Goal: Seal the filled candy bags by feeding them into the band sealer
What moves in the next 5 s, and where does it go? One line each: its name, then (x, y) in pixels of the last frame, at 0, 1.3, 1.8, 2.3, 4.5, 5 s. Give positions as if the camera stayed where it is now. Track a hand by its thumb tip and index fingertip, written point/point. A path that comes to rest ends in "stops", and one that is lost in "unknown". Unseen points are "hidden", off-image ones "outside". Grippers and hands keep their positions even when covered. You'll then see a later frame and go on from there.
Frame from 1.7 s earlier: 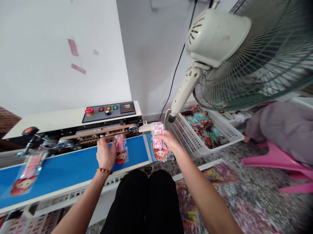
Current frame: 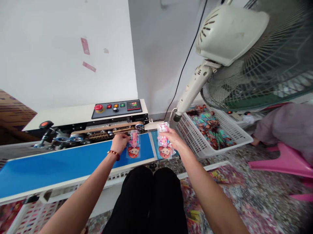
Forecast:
red-haired doll candy bag: (134, 144) (27, 159) hidden hidden hidden hidden
red-haired doll candy bag: hidden (116, 145) (75, 156) (75, 156) hidden hidden
red-haired doll candy bag: hidden hidden (151, 140) (118, 146) hidden hidden
small stack of doll candy bags: (164, 142) (160, 141) (162, 141) (157, 141) hidden hidden
stack of doll candy bags: hidden hidden hidden hidden (209, 180) (218, 194)
left hand: (129, 138)/(129, 141) (131, 135)/(127, 133) (147, 132)/(146, 136) (142, 136)/(141, 137) unknown
right hand: (158, 134)/(160, 132) (154, 134)/(156, 133) (157, 133)/(159, 134) (152, 132)/(155, 133) (211, 187)/(217, 188) (227, 201)/(230, 199)

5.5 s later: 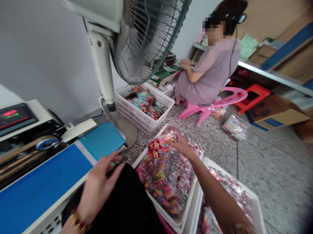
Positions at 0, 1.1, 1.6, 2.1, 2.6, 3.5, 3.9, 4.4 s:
stack of doll candy bags: (161, 145) (100, 140) (99, 141) (106, 138) (106, 137) (104, 138) (103, 140) (101, 137)
red-haired doll candy bag: hidden hidden hidden (75, 149) (74, 152) outside outside hidden
left hand: (121, 167)/(119, 154) (100, 136)/(92, 126) (81, 135)/(82, 133) (77, 138)/(82, 141) (70, 147)/(71, 153) (82, 138)/(84, 141) (89, 138)/(90, 140) (100, 139)/(91, 135)
right hand: (168, 142)/(169, 138) (96, 144)/(95, 137) (94, 141)/(93, 134) (93, 136)/(95, 130) (97, 133)/(99, 128) (95, 132)/(96, 129) (93, 135)/(96, 129) (90, 132)/(93, 125)

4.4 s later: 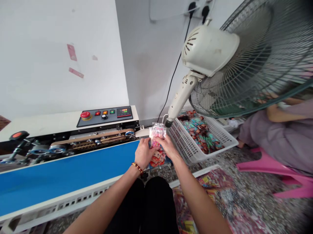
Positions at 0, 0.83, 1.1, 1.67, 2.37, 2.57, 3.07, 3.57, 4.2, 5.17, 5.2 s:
red-haired doll candy bag: hidden hidden (146, 146) (144, 147) (115, 156) (97, 160) (97, 160) (97, 160) hidden hidden hidden
red-haired doll candy bag: hidden hidden hidden hidden hidden hidden (138, 150) (101, 151) (29, 178) hidden hidden
brown-haired doll candy bag: hidden hidden hidden hidden hidden hidden hidden hidden (145, 147) (79, 164) (79, 164)
left hand: (156, 147)/(151, 140) (145, 140)/(146, 140) (143, 141)/(143, 141) (143, 141)/(140, 144) (119, 148)/(115, 145) (143, 145)/(143, 148) (134, 142)/(133, 145) (114, 149)/(113, 152) (141, 141)/(139, 145) (152, 146)/(150, 146) (152, 146)/(150, 147)

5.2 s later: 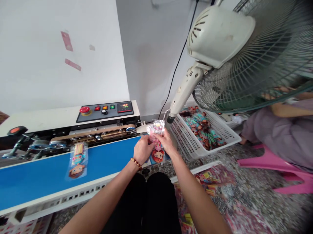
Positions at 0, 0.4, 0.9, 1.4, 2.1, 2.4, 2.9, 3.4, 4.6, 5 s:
red-haired doll candy bag: hidden (149, 144) (142, 142) (117, 150) (48, 168) (48, 168) hidden hidden hidden hidden
red-haired doll candy bag: hidden hidden hidden hidden (137, 145) (116, 151) (62, 164) (62, 164) hidden hidden
brown-haired doll candy bag: hidden hidden hidden hidden hidden hidden hidden (147, 144) (56, 166) (56, 166)
brown-haired doll candy bag: hidden hidden hidden hidden hidden hidden hidden hidden (149, 143) (132, 144)
left hand: (154, 142)/(152, 143) (149, 138)/(146, 142) (143, 135)/(139, 141) (120, 141)/(116, 138) (130, 139)/(130, 142) (121, 141)/(120, 142) (147, 139)/(144, 141) (142, 137)/(142, 140) (146, 136)/(143, 139) (128, 139)/(126, 142)

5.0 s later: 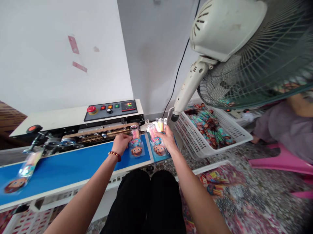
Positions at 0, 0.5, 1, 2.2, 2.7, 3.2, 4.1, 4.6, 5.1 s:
stack of doll candy bags: (157, 138) (159, 134) (158, 136) hidden (160, 136) (170, 132) (174, 121) (167, 131) (165, 135)
brown-haired doll candy bag: (136, 142) (96, 154) (96, 154) hidden hidden hidden hidden hidden hidden
brown-haired doll candy bag: hidden (154, 139) (149, 144) hidden hidden hidden hidden hidden hidden
brown-haired doll candy bag: hidden hidden hidden (143, 127) (147, 138) (151, 142) hidden hidden hidden
brown-haired doll candy bag: hidden hidden hidden hidden hidden (164, 139) (165, 125) (160, 136) (153, 140)
clear packet of pink candy: hidden hidden hidden hidden hidden hidden (156, 143) (151, 143) (147, 142)
left hand: (132, 137)/(130, 139) (150, 134)/(148, 137) (147, 136)/(143, 135) (138, 123)/(136, 125) (146, 130)/(142, 132) (148, 133)/(146, 135) (155, 136)/(154, 140) (154, 134)/(152, 135) (152, 136)/(149, 139)

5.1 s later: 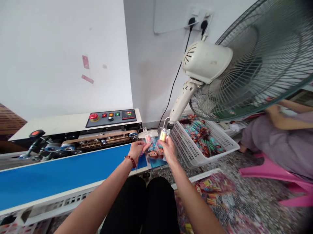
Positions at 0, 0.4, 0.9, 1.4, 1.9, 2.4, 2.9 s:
stack of doll candy bags: (162, 142) (157, 145) (150, 148) (140, 147) (103, 154) stops
brown-haired doll candy bag: (151, 146) (135, 146) (98, 157) (98, 157) (98, 157) hidden hidden
clear packet of pink candy: (145, 148) (130, 149) (138, 155) (135, 151) (126, 154) (134, 156) (136, 150)
left hand: (149, 143)/(146, 146) (134, 144)/(131, 148) (141, 147)/(140, 149) (138, 146)/(138, 148) (120, 148)/(121, 148) (134, 150)/(132, 154) (134, 145)/(134, 150)
right hand: (159, 140)/(161, 139) (154, 141)/(157, 139) (149, 143)/(149, 141) (144, 144)/(143, 141) (135, 151)/(136, 149) (139, 156)/(137, 152) (139, 153)/(142, 155)

